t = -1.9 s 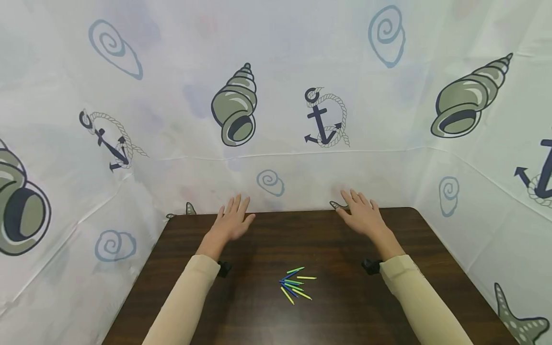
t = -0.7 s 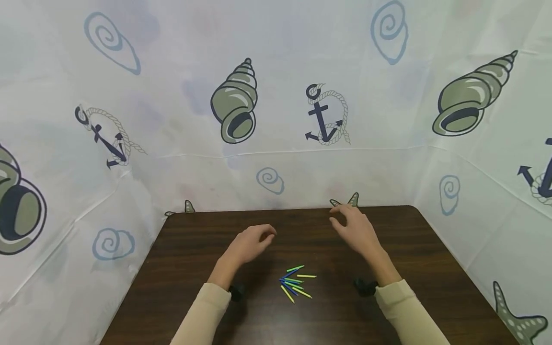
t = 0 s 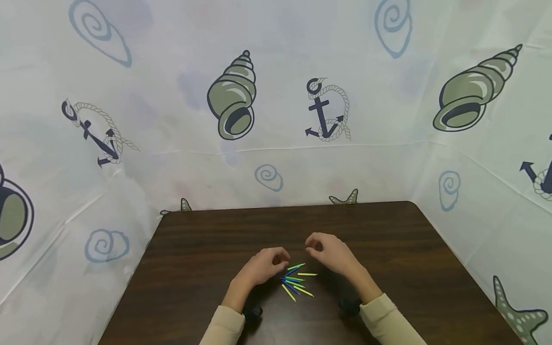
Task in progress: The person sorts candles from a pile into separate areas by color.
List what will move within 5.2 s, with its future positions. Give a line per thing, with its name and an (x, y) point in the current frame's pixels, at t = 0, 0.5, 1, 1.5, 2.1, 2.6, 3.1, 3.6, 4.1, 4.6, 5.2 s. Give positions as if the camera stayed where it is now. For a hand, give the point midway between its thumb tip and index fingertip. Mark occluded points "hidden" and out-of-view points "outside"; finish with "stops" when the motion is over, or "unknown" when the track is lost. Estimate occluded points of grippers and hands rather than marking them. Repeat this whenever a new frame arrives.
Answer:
green candle: (297, 266) (297, 266) (296, 266) (294, 266) (295, 266) (303, 258) (310, 250) (320, 241) (329, 239) stops
left hand: (282, 262) (282, 265) (282, 267) (280, 268) (280, 267) (283, 267) (284, 269) (282, 274) (282, 277) (281, 278) (281, 273)
right hand: (300, 248) (294, 262) (295, 264) (293, 265) (294, 265) (302, 257) (310, 250) (320, 243) (328, 241) (328, 242) (297, 255)

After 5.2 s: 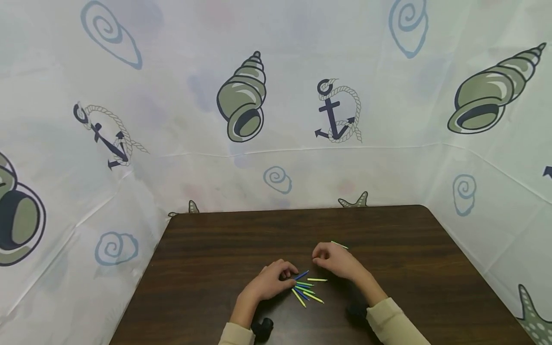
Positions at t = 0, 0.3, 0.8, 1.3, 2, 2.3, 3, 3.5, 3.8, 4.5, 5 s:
blue candle: (302, 275) (302, 275) (298, 276) (298, 277) (301, 271) (304, 261) (313, 243) (314, 238) (314, 238) (319, 238) (319, 238)
right hand: (307, 259) (294, 273) (292, 276) (292, 277) (295, 270) (299, 261) (310, 243) (310, 239) (310, 239) (308, 243) (304, 276)

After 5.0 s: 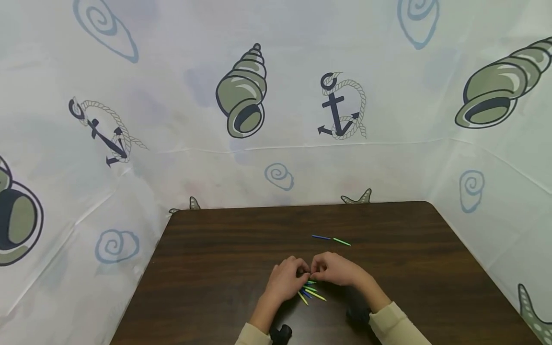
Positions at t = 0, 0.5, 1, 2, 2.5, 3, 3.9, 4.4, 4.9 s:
yellow candle: (312, 276) (319, 282) (319, 286) (318, 274) (342, 259) (362, 252) (361, 252) (368, 257) (368, 257)
right hand: (305, 275) (310, 277) (309, 279) (315, 276) (339, 261) (357, 253) (354, 252) (322, 266) (301, 270)

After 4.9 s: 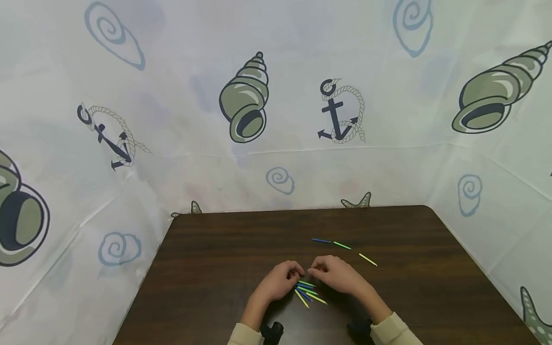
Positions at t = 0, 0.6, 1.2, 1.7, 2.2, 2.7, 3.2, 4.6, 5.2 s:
green candle: (307, 284) (307, 284) (303, 282) (306, 278) (308, 270) (317, 259) (333, 245) (341, 242) (344, 244)
right hand: (302, 272) (299, 279) (298, 282) (301, 278) (305, 271) (314, 261) (331, 247) (338, 243) (335, 239)

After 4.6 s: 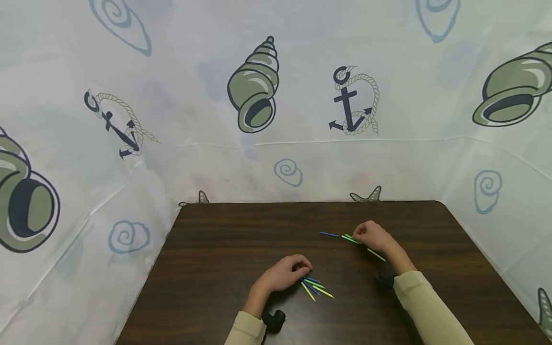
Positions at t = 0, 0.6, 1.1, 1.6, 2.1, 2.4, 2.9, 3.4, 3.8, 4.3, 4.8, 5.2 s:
blue candle: (314, 280) (314, 280) (314, 280) (314, 280) (314, 280) (314, 280) (306, 279) (306, 279) (308, 275) (315, 261) (317, 254) (319, 248)
left hand: (303, 269) (303, 270) (297, 271) (298, 271) (297, 271) (297, 270) (297, 269) (297, 269) (298, 268) (298, 265) (305, 284) (305, 281)
right hand: (347, 238) (344, 234) (335, 244) (323, 261) (309, 266) (300, 271) (299, 275) (300, 276) (303, 274) (310, 260) (312, 254) (315, 247)

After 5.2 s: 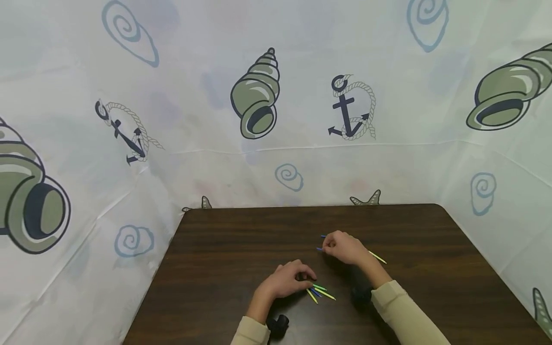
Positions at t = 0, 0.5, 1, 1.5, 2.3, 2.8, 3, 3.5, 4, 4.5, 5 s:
blue candle: (320, 249) (325, 238) (326, 236) stops
right hand: (316, 249) (322, 237) (320, 234) (320, 233) (319, 231) (313, 244) (312, 255) (308, 277) (309, 277) (311, 280) (317, 280)

